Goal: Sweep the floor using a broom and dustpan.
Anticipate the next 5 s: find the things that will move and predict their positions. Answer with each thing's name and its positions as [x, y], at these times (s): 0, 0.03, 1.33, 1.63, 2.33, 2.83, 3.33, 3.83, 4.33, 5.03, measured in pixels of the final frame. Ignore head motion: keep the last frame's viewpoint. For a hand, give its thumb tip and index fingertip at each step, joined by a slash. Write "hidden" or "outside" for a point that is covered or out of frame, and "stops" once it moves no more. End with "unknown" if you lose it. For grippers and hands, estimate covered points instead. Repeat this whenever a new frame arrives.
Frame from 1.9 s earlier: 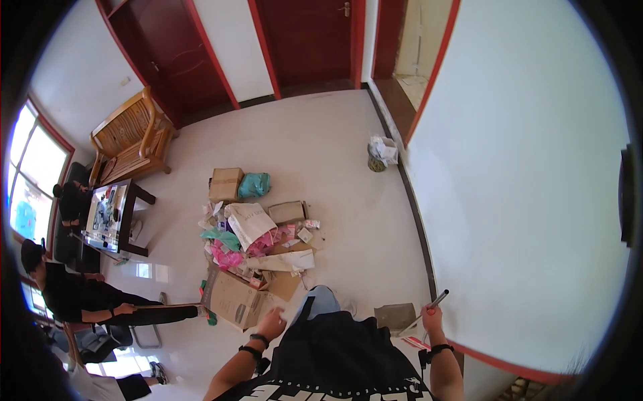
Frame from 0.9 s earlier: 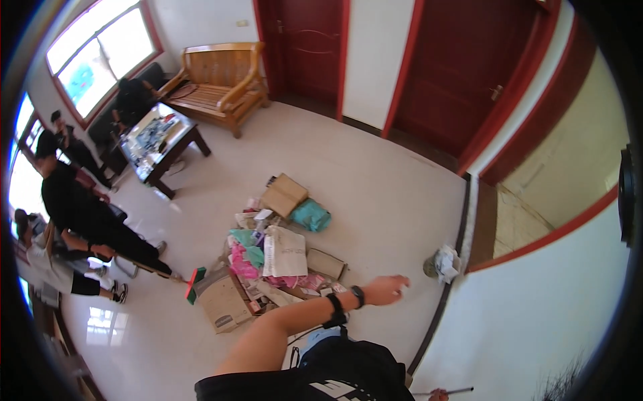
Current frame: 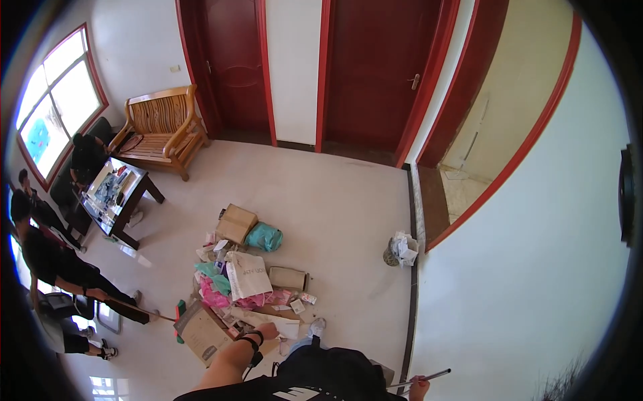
long-handled gray-brown dustpan: [386, 374] [384, 372] [249, 381] [223, 385] outside outside outside outside outside outside
left hand: [278, 334]/[275, 332] [281, 336]/[279, 334] [289, 400]/[277, 397] outside outside outside outside outside outside outside
right hand: [415, 377]/[412, 378] [412, 378]/[410, 378] outside outside outside outside outside outside outside outside

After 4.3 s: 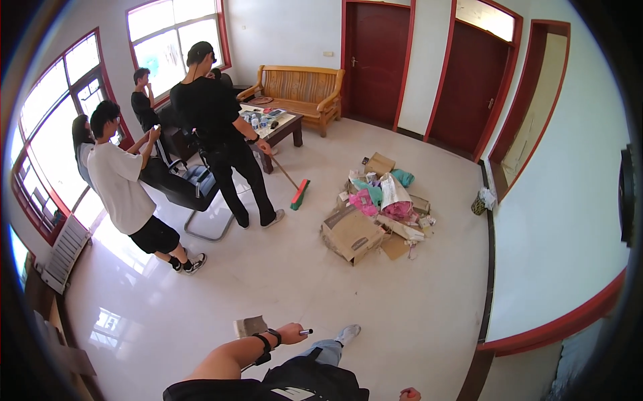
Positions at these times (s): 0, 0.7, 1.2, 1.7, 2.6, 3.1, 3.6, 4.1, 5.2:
long-handled gray-brown dustpan: [251, 327] [248, 318] [144, 292] [151, 286] [271, 241] [224, 283] [229, 301] [328, 167] [236, 239]
red broom with metal handle: hidden hidden [230, 399] [241, 384] [340, 301] [348, 290] [358, 274] [372, 252] [321, 357]
left hand: [307, 336]/[299, 337] [288, 336]/[283, 337] [171, 306]/[170, 308] [173, 285]/[170, 288] [257, 249]/[251, 252] [222, 288]/[216, 289] [266, 269]/[257, 269] [306, 153]/[294, 163] [269, 215]/[264, 217]
right hand: [408, 392]/[404, 392] outside [244, 392]/[240, 390] [251, 371]/[250, 371] [352, 329]/[348, 327] outside [369, 352]/[368, 358] [460, 215]/[455, 241] [383, 303]/[381, 311]

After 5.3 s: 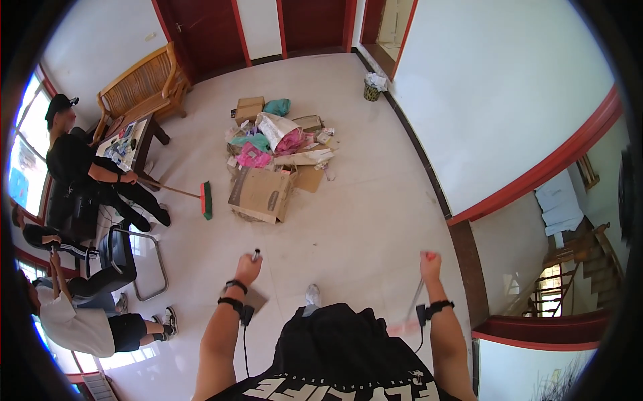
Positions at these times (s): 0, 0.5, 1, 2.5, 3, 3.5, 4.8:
long-handled gray-brown dustpan: [255, 301] [283, 173] [215, 368] [259, 359] [238, 301] [322, 174] [274, 318]
red broom with metal handle: [403, 328] [392, 194] hidden hidden hidden [381, 165] [441, 363]
left hand: [259, 255]/[254, 260] [259, 189]/[253, 207] [213, 308]/[212, 311] [233, 306]/[232, 309] [238, 313]/[237, 314] [252, 206]/[250, 225] [255, 288]/[253, 298]
right hand: [427, 253]/[429, 261] [476, 195]/[473, 216] [441, 342]/[442, 343] [434, 331]/[436, 332] [424, 316]/[426, 315] [471, 190]/[466, 207] [409, 230]/[411, 235]

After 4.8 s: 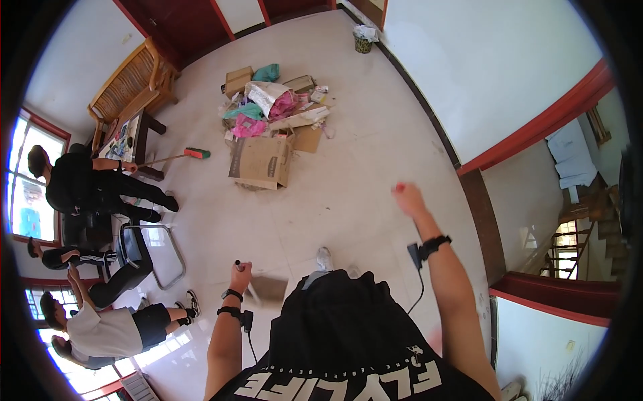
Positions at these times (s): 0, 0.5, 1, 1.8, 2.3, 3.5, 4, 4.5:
long-handled gray-brown dustpan: [268, 291] [281, 211] [267, 287] [286, 193] [278, 245] [284, 129] [264, 331] [196, 385]
red broom with metal handle: [436, 340] [338, 105] [368, 184] [389, 253] [398, 271] [374, 280] [416, 308] [415, 303]
left hand: [247, 262]/[246, 272] [250, 222]/[247, 237] [256, 267]/[253, 276] [255, 212]/[252, 227] [267, 237]/[264, 246] [247, 185]/[248, 200] [266, 269]/[262, 273] [247, 295]/[245, 301]
right hand: [398, 190]/[402, 195] [436, 137]/[437, 153] [413, 279]/[418, 285] [431, 215]/[432, 226] [427, 232]/[432, 242] [429, 256]/[430, 269] [428, 276]/[430, 286] [422, 274]/[425, 285]

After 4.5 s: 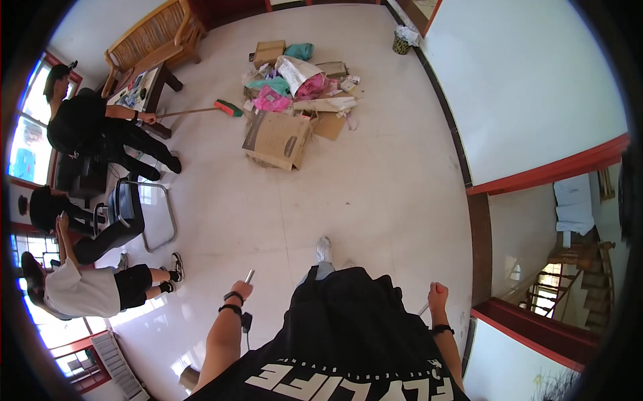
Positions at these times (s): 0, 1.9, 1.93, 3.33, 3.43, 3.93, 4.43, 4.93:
long-handled gray-brown dustpan: [190, 378] [282, 257] [283, 252] [314, 240] [308, 240] [296, 241] [313, 260] [337, 257]
red broom with metal handle: [423, 310] [387, 270] [385, 262] [366, 203] [357, 191] [350, 165] [379, 210] [389, 173]
left hand: [251, 286]/[248, 291] [278, 256]/[275, 264] [281, 252]/[278, 260] [273, 277]/[277, 277] [264, 277]/[268, 277] [251, 282]/[256, 280] [275, 316]/[279, 314] [305, 323]/[308, 320]
right hand: [433, 283]/[434, 293] [429, 277]/[427, 280] [430, 275]/[428, 278] [397, 257]/[399, 261] [389, 244]/[390, 248] [379, 218]/[381, 223] [411, 263]/[412, 266] [416, 218]/[416, 225]

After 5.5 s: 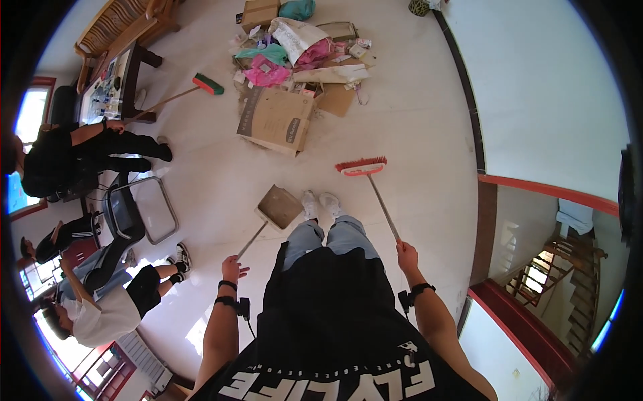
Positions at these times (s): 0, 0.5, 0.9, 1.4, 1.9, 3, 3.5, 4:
long-handled gray-brown dustpan: [279, 208] [264, 200] [253, 203] [273, 198] stops
red broom with metal handle: [362, 167] [341, 179] [315, 173] [343, 182] [347, 178] [352, 172] [342, 142] [341, 153]
left hand: [235, 258]/[238, 255] [211, 247]/[214, 241] [204, 248]/[204, 244] [213, 272]/[214, 268] [211, 276]/[212, 271] [219, 269]/[221, 265] [221, 265]/[224, 262] [225, 260]/[229, 256]
right hand: [398, 243]/[399, 246] [382, 252]/[382, 256] [362, 242]/[362, 249] [373, 229]/[376, 236] [374, 249]/[377, 260] [370, 241]/[373, 249] [364, 202]/[365, 215] [374, 242]/[371, 245]

